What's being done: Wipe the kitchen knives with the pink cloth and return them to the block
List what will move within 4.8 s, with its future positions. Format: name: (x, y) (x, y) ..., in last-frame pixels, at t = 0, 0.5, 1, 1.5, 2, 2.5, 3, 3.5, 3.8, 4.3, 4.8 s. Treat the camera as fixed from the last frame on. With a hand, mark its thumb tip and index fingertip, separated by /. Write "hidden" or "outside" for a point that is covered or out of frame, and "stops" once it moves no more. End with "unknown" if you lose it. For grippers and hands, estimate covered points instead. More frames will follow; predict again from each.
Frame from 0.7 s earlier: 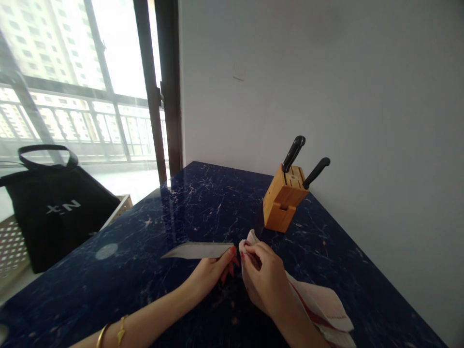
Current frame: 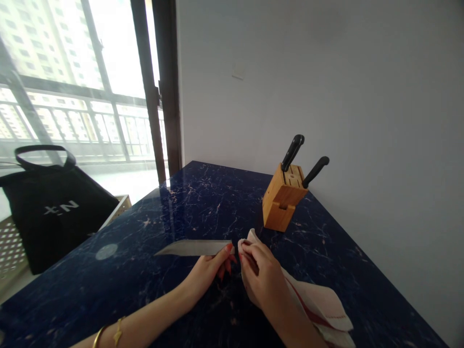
pink cloth with red pattern: (304, 298) (305, 297) (309, 299) (305, 298) (304, 297) (307, 302) (310, 303) stops
left hand: (233, 244)/(236, 264) (228, 240)/(233, 261) (223, 238)/(230, 256) (224, 239)/(232, 258) (230, 242)/(236, 264) (233, 246)/(232, 264) (231, 244)/(234, 261) (231, 242)/(232, 261) (224, 238)/(230, 256) (227, 242)/(231, 261) (235, 245)/(237, 266)
right hand: (247, 254)/(239, 250) (247, 253)/(241, 248) (257, 247)/(251, 241) (251, 251)/(246, 245) (246, 254)/(241, 249) (247, 253)/(242, 248) (250, 250)/(245, 247) (251, 251)/(245, 245) (254, 247)/(248, 238) (249, 254)/(248, 245) (251, 253)/(248, 243)

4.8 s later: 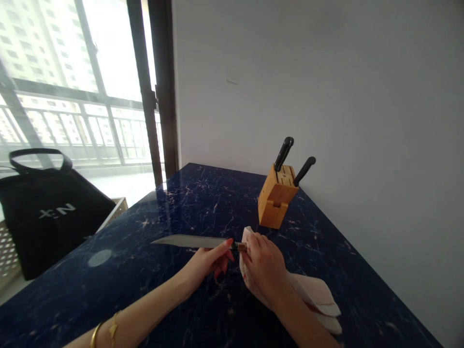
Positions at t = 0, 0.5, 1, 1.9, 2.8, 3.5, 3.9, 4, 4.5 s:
kitchen knife with silver and black handle: (206, 242) (227, 223) (214, 231) (213, 234) (214, 236) (214, 236) (214, 236) (213, 235) (211, 232)
pink cloth with red pattern: (302, 290) (265, 289) (264, 288) (297, 288) (293, 288) (291, 288) (291, 288) (291, 288) (296, 288)
left hand: (231, 240)/(233, 260) (232, 246)/(224, 218) (223, 234)/(227, 233) (216, 231)/(217, 231) (225, 237)/(227, 239) (228, 240)/(229, 241) (226, 236)/(228, 238) (223, 234)/(226, 237) (219, 231)/(221, 234)
right hand: (246, 248)/(243, 239) (243, 246)/(243, 242) (239, 252)/(241, 244) (241, 250)/(234, 237) (239, 254)/(237, 251) (239, 254)/(236, 253) (241, 254)/(236, 257) (242, 255)/(235, 259) (236, 262)/(229, 256)

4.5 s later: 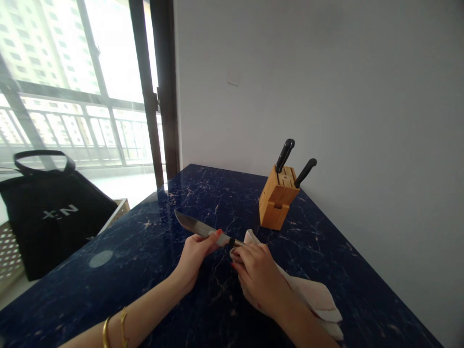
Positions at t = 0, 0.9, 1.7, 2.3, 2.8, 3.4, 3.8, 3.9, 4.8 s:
pink cloth with red pattern: (299, 290) (261, 248) (281, 256) (278, 258) (277, 256) (279, 258) stops
left hand: (222, 233)/(224, 236) (214, 228)/(215, 229) (215, 227)/(218, 230) (218, 232)/(222, 235) stops
right hand: (238, 263)/(231, 258) (273, 257)/(262, 253) (242, 237)/(238, 238) (232, 240)/(228, 243) (234, 242)/(227, 240) (239, 243)/(232, 237) (235, 243)/(229, 237) (239, 241)/(234, 236) (235, 245)/(227, 240)

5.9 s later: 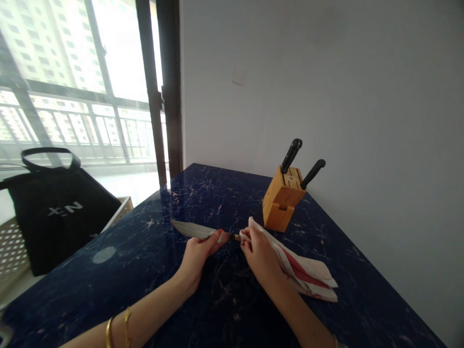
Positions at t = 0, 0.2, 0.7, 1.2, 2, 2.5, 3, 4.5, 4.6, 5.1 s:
pink cloth with red pattern: (290, 265) (289, 264) (290, 266) (288, 265) (290, 265) (301, 270) (300, 269) (298, 268) (296, 267) (289, 266)
left hand: (222, 231)/(225, 233) (221, 231)/(224, 233) (221, 231)/(223, 233) (223, 233)/(226, 234) (222, 232)/(226, 233) (215, 226)/(216, 226) (212, 226)/(213, 226) (213, 229)/(213, 229) (214, 228)/(214, 229) (222, 232)/(224, 233)
right hand: (246, 242)/(240, 235) (246, 243)/(238, 237) (247, 243)/(239, 237) (244, 244)/(235, 239) (246, 244)/(238, 241) (264, 234)/(262, 230) (253, 234)/(250, 234) (252, 240)/(248, 238) (250, 241)/(247, 238) (247, 244)/(242, 239)

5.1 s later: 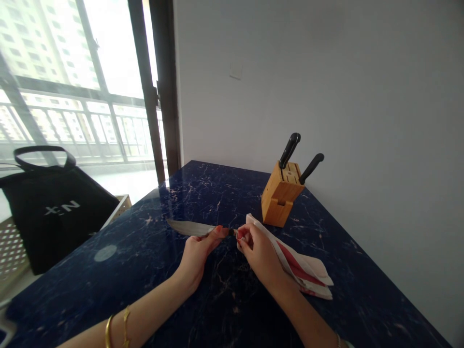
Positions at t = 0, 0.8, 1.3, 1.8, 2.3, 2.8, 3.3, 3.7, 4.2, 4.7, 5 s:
kitchen knife with silver and black handle: (210, 230) (211, 232) (211, 230) (211, 230) (211, 229) (211, 230) (212, 231) (212, 232) (210, 229) (206, 222) (203, 218)
pink cloth with red pattern: (287, 260) (285, 260) (288, 261) (290, 262) (288, 262) (289, 261) (289, 261) (287, 261) (290, 263) (296, 265) (264, 254)
left hand: (221, 228)/(223, 229) (224, 231)/(226, 229) (222, 229)/(225, 228) (222, 229)/(224, 227) (222, 229)/(224, 227) (223, 230)/(226, 228) (223, 231)/(227, 230) (224, 231)/(227, 230) (220, 227)/(222, 226) (212, 220)/(213, 218) (207, 216)/(208, 214)
right hand: (245, 239)/(241, 235) (240, 239)/(236, 239) (247, 238)/(242, 236) (248, 237)/(243, 235) (247, 237)/(241, 235) (246, 237)/(241, 234) (242, 239)/(236, 240) (240, 240)/(231, 242) (250, 235)/(245, 233) (251, 235)/(246, 239) (261, 248)/(250, 229)

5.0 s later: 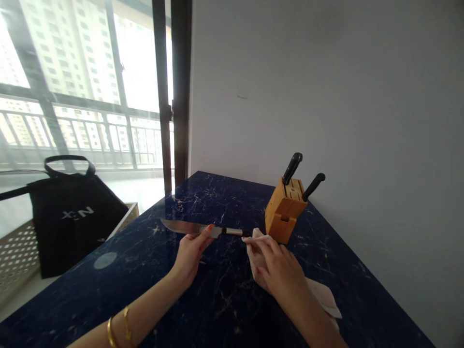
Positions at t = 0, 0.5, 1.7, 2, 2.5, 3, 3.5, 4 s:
kitchen knife with silver and black handle: (208, 230) (211, 230) (308, 199) (353, 177) (351, 173) (348, 168) (354, 170) (316, 172)
pink cloth with red pattern: (267, 271) (273, 267) (270, 256) stops
left hand: (212, 228)/(213, 227) (213, 229)/(215, 228) (235, 255)/(247, 253) (239, 259)/(239, 270) (236, 258)/(226, 277) (239, 269)/(228, 287) stops
right hand: (264, 264)/(253, 244) (291, 284)/(277, 274) (336, 207)/(333, 200) (389, 170)/(386, 167) (384, 160)/(378, 160) (378, 150)/(388, 163) (387, 143)/(396, 152) (321, 145)/(337, 149)

